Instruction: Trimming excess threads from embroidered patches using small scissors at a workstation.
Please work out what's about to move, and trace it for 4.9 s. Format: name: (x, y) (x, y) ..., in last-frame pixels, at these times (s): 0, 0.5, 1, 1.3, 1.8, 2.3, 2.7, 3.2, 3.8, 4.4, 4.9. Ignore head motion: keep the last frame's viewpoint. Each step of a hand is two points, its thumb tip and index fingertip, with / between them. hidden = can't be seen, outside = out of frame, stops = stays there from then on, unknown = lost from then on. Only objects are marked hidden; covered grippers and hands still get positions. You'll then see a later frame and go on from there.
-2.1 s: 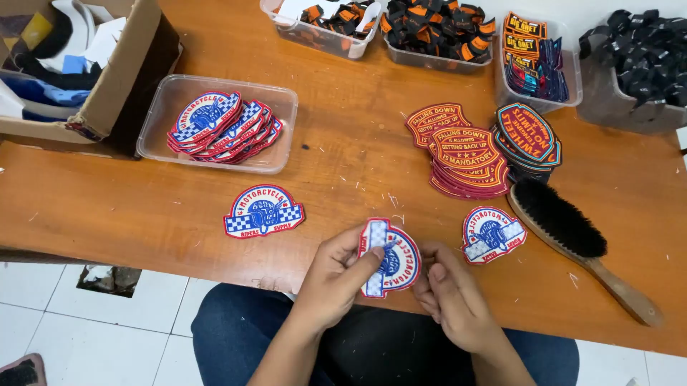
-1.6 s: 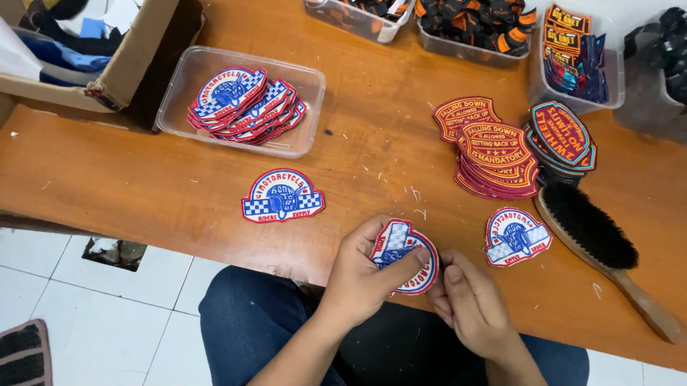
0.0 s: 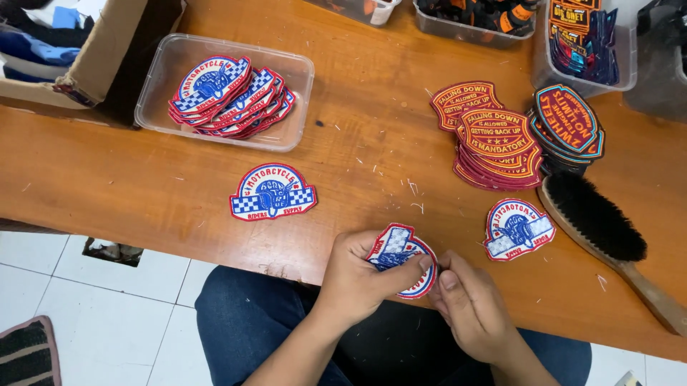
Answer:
left hand: (428, 259)/(418, 270) (429, 260)/(424, 269) (430, 262)/(423, 270) (430, 261)/(424, 270) (431, 265)/(412, 277) (431, 267)/(410, 278) (430, 270)/(418, 278) (429, 271)/(412, 281) (429, 270)/(405, 282) (430, 271)/(424, 278) (430, 276)/(424, 278)

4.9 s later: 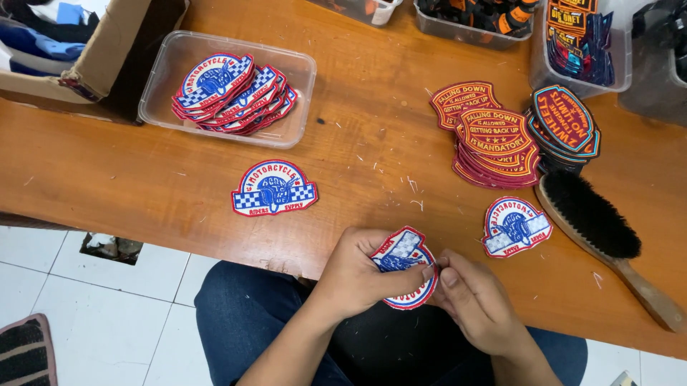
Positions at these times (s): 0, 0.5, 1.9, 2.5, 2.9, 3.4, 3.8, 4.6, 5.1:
left hand: (430, 271)/(424, 273) (431, 270)/(426, 273) (429, 276)/(420, 282) (430, 280)/(419, 283) (432, 280)/(425, 282) (432, 281)/(418, 283) (430, 283)/(423, 283) (431, 281)/(426, 279) (429, 281)/(413, 285)

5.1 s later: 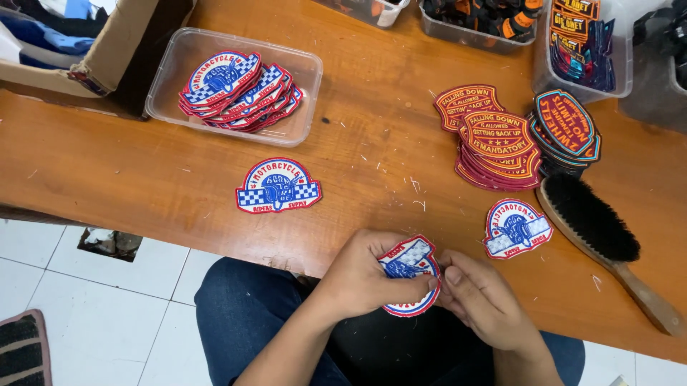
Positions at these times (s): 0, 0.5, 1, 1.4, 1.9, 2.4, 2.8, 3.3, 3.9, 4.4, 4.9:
red, white and blue motorcycle patch: (410, 276) (410, 278) (410, 278) (410, 278) (411, 279) (410, 278) (410, 278) (413, 280) (412, 293) (413, 323) outside
small black thread snips: (443, 274) (443, 276) (443, 277) (443, 277) (444, 278) (443, 277) (443, 276) (467, 265) (474, 272) (483, 309) outside
left hand: (432, 280)/(416, 284) (434, 282)/(419, 283) (434, 284)/(416, 283) (433, 283)/(416, 284) (434, 285)/(417, 284) (434, 283)/(412, 284) (433, 283)/(432, 278) (438, 286)/(415, 286) (432, 305)/(423, 304) (430, 328)/(428, 337) outside
right hand: (449, 269)/(438, 294) (446, 271)/(438, 294) (445, 272)/(434, 293) (447, 272)/(427, 287) (446, 272)/(435, 293) (445, 270)/(425, 285) (446, 272)/(419, 277) (476, 251)/(443, 262) (445, 274)/(440, 278) (436, 311)/(444, 298) outside

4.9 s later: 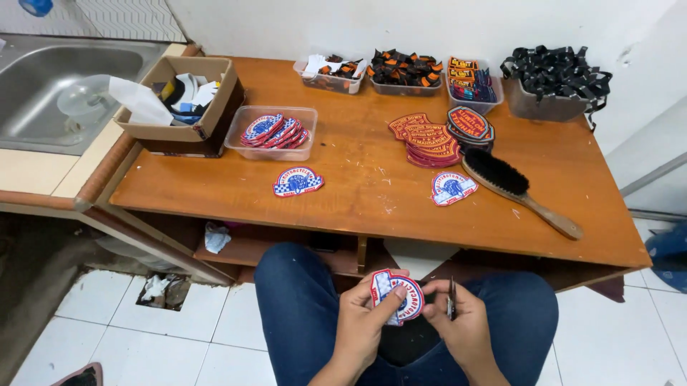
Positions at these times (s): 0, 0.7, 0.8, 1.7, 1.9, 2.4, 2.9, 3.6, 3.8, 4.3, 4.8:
red, white and blue motorcycle patch: (396, 297) (394, 338) (393, 340) (381, 360) (381, 360) (374, 368) (374, 373) (376, 368) (384, 371) (388, 353) (386, 352)
small black thread snips: (452, 298) (459, 329) (458, 329) (446, 341) (444, 337) (448, 375) outside (431, 385) outside (437, 383) (432, 376)
left hand: (404, 288)/(407, 280) (402, 358)/(418, 349) (397, 363)/(415, 352) (406, 354)/(404, 354) (405, 352)/(403, 349) (397, 359)/(400, 350) (400, 364)/(392, 365) (402, 356)/(397, 359) (412, 360)/(416, 349) (414, 344)/(408, 348) (412, 342)/(407, 347)
right hand: (423, 304)/(423, 293) (423, 336)/(426, 304) (429, 331)/(425, 313) (413, 360)/(419, 322) (419, 340)/(420, 334) (461, 359)/(412, 353) (428, 352)/outside (435, 361)/outside (436, 361)/(401, 374) (439, 360)/(418, 348) (430, 351)/(405, 361)

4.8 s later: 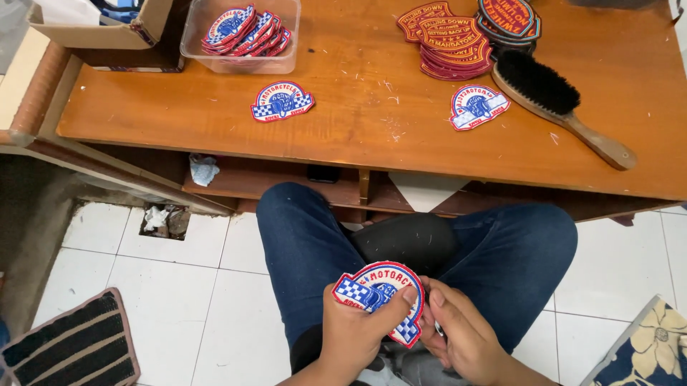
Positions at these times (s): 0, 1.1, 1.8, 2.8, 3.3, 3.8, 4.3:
right hand: (432, 292)/(403, 301) (431, 291)/(404, 281) (430, 289)/(399, 286) (421, 284)/(395, 299) (422, 284)/(407, 311) (423, 283)/(415, 313) (421, 282)/(399, 304)

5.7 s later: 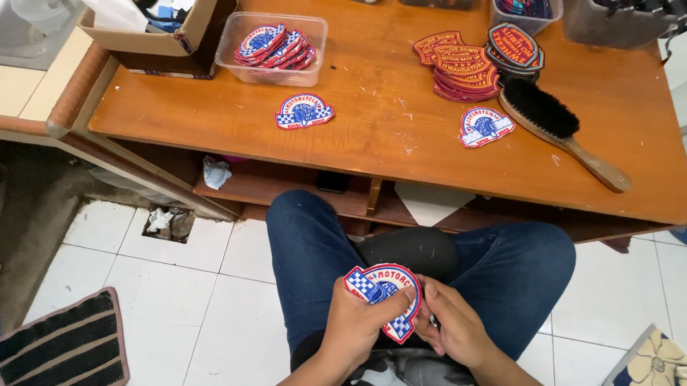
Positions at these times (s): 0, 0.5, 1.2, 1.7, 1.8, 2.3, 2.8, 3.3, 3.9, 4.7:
red, white and blue motorcycle patch: (384, 300) (384, 296) (378, 289) (437, 299) (434, 297) (425, 301) (434, 308) (434, 316) (436, 317) (427, 314)
small black thread snips: (430, 313) (429, 311) (441, 283) (507, 289) (502, 288) (498, 287) (508, 290) (525, 281) (507, 278) (472, 318)
left hand: (410, 292)/(412, 296) (412, 286)/(409, 294) (397, 276)/(415, 271) (453, 295)/(459, 306) (450, 293)/(458, 302) (443, 298)/(454, 300) (453, 304)/(464, 299) (451, 315)/(453, 329) (457, 316)/(454, 332) (451, 296)/(451, 307)
right hand: (426, 284)/(419, 314) (426, 283)/(420, 313) (452, 279)/(416, 279) (466, 289)/(465, 292) (467, 284)/(463, 294) (471, 283)/(451, 284) (480, 285)/(460, 286) (503, 285)/(502, 301) (472, 273)/(460, 277) (473, 287)/(463, 320)

